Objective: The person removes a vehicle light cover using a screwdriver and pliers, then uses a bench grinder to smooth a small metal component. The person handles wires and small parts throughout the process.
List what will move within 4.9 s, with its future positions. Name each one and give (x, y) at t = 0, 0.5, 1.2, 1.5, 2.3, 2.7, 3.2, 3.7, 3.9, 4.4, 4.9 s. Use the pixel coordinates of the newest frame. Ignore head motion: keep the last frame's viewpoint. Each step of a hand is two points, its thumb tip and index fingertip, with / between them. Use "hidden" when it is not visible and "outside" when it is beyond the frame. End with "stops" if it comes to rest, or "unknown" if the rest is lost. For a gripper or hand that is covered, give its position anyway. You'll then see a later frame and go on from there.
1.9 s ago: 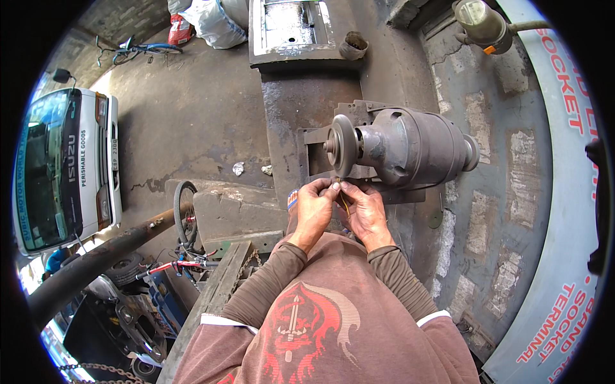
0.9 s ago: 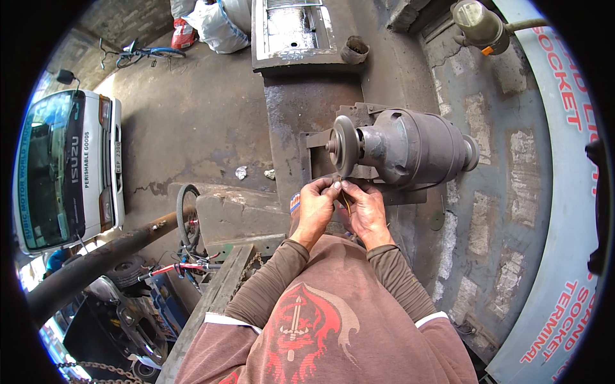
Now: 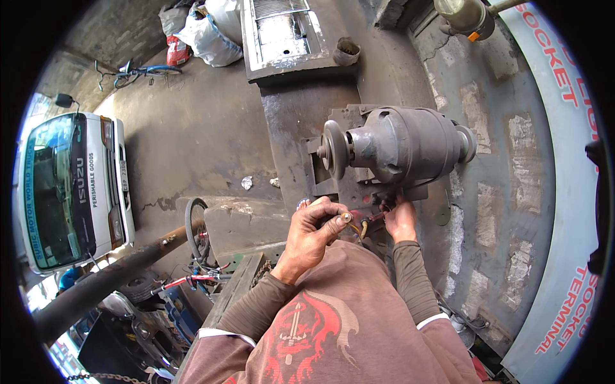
short yellow wire with round contact: (355, 227) (381, 264) (434, 364) (433, 381) outside outside outside outside outside hidden hidden
small metal socket with spring: hidden hidden (451, 362) (440, 378) outside outside outside outside outside outside outside
left hand: (346, 219)/(347, 217) (378, 240)/(385, 240) (447, 355)/(442, 356) (431, 376)/(426, 374) outside outside outside outside outside outside outside
right hand: (400, 190)/(393, 192) (407, 206)/(402, 201) (444, 367)/(457, 357) outside/(433, 383) outside outside outside outside outside outside outside

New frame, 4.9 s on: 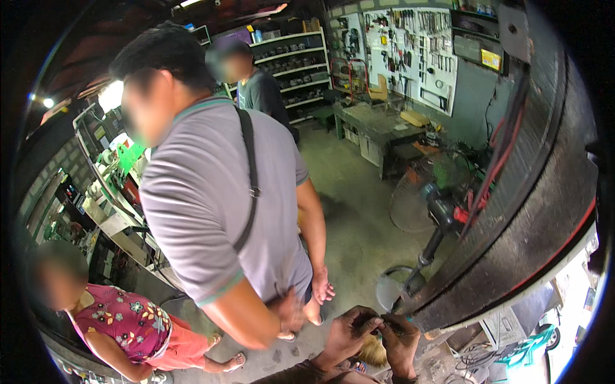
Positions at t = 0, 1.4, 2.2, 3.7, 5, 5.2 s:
short yellow wire with round contact: hidden hidden hidden (342, 97) (363, 91) (365, 89)
small metal socket with spring: (377, 327) (399, 187) hidden (336, 99) (356, 88) (359, 86)
left hand: (378, 320)/(375, 318) (395, 192)/(397, 192) (396, 150)/(401, 151) (333, 99)/(337, 100) (356, 87)/(356, 86) (359, 86)/(358, 85)
right hand: (379, 324)/(382, 318) (398, 185)/(402, 180) (399, 152)/(404, 151) (337, 98)/(337, 96) (359, 89)/(356, 89) (360, 86)/(359, 88)

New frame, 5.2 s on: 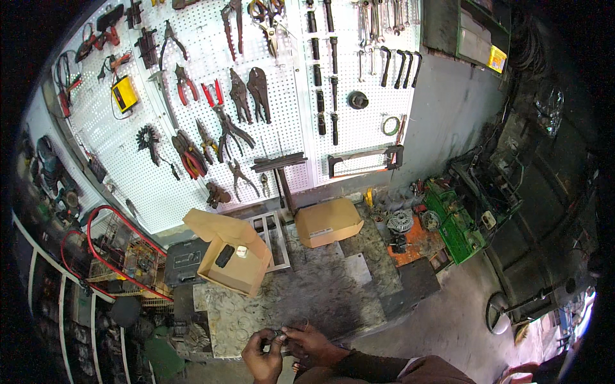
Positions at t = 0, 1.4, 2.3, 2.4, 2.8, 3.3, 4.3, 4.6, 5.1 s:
short yellow wire with round contact: (307, 324) (270, 333) hidden hidden hidden hidden hidden hidden (212, 377)
small metal socket with spring: (278, 335) (230, 337) (222, 359) (221, 361) (219, 369) (223, 358) (216, 370) (211, 379) (195, 375)
left hand: (280, 337)/(272, 337) (237, 342)/(228, 332) (235, 338)/(244, 336) (229, 346)/(239, 341) (216, 368)/(222, 363) (225, 355)/(226, 353) (216, 369)/(220, 364) (210, 379)/(212, 375) (191, 379)/(191, 370)
right hand: (282, 332)/(277, 336) (257, 315)/(259, 319) (246, 348)/(236, 331) (239, 354)/(230, 341) (222, 373)/(217, 366) (221, 368)/(220, 359) (215, 378)/(213, 371) (215, 378)/(208, 372) (205, 380)/(192, 372)

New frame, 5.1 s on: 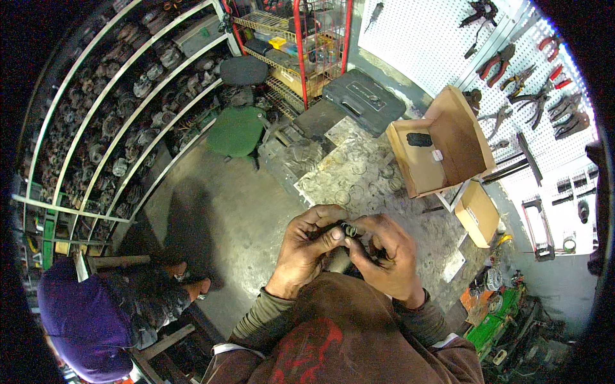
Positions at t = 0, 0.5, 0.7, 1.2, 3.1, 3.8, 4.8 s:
short yellow wire with round contact: (377, 257) (417, 247) (407, 249) (413, 220) hidden hidden (440, 236)
small metal socket with spring: (350, 230) (364, 233) (368, 234) (372, 227) (389, 234) (389, 232) (394, 216)
left hand: (342, 231)/(345, 216) (356, 233)/(356, 217) (359, 233)/(362, 222) (365, 222)/(370, 222) (382, 233)/(384, 231) (381, 230)/(383, 220) (389, 222)/(385, 207)
right hand: (352, 246)/(354, 226) (367, 244)/(376, 227) (372, 245)/(378, 230) (383, 222)/(386, 225) (394, 241)/(397, 237) (396, 239)/(399, 226) (399, 221)/(399, 209)

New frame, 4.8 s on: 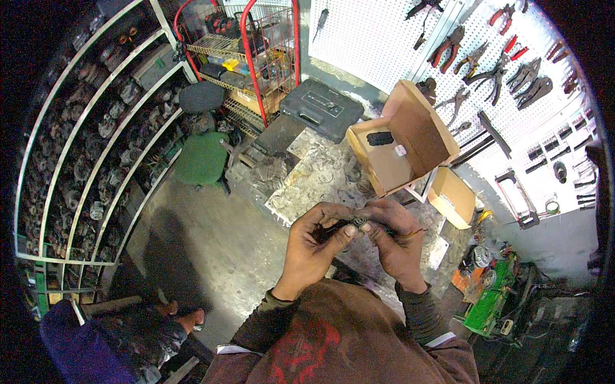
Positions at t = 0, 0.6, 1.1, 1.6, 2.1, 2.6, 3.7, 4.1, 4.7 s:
short yellow wire with round contact: (408, 233) (412, 236) (401, 253) (411, 265) (398, 254) (425, 234) (419, 257) (407, 239) (429, 283)
small metal socket with spring: (358, 223) (368, 228) (363, 231) (364, 240) (374, 244) (358, 234) (368, 248) (364, 249) (330, 251)
left hand: (355, 229)/(348, 216) (363, 242)/(356, 225) (357, 238)/(356, 217) (360, 257)/(361, 230) (365, 251)/(366, 236) (362, 237)/(362, 228) (368, 259)/(368, 244) (358, 242)/(364, 235) (336, 252)/(338, 251)
right hand: (364, 226)/(363, 214) (371, 232)/(367, 222) (373, 242)/(374, 219) (371, 261)/(370, 236) (371, 258)/(377, 241) (383, 238)/(383, 224) (379, 260)/(376, 246) (389, 248)/(395, 221) (373, 273)/(370, 273)

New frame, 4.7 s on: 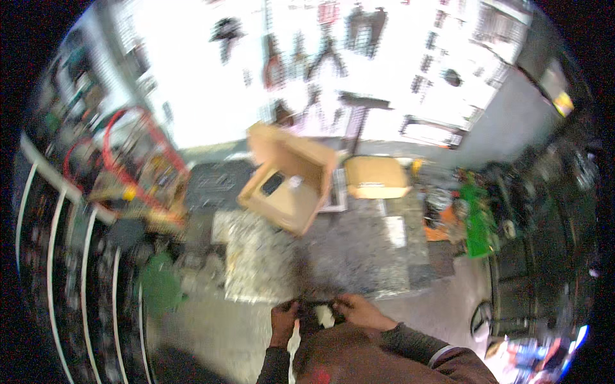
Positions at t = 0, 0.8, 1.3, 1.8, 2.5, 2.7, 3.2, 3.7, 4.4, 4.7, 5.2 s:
short yellow wire with round contact: (386, 282) (427, 279) (424, 259) (418, 226) (412, 223) (414, 224) (410, 229) (413, 233) (408, 236) (404, 236) hidden
small metal socket with spring: (293, 305) (333, 258) hidden hidden hidden hidden hidden hidden hidden hidden hidden
left hand: (298, 303)/(301, 300) (338, 260)/(333, 259) (416, 251)/(413, 245) (417, 230)/(417, 221) (402, 168)/(377, 138) (370, 160)/(374, 133) (346, 162)/(372, 139) (303, 164)/(344, 123) (285, 171)/(292, 86) unknown
right hand: (334, 304)/(334, 304) (434, 285)/(428, 281) (422, 250)/(419, 239) (429, 237)/(431, 222) (418, 233)/(421, 218) (419, 234)/(422, 220) (416, 238)/(419, 223) (412, 240)/(417, 225) (409, 240)/(413, 226) (409, 236)/(412, 226) (406, 240)/(406, 226)

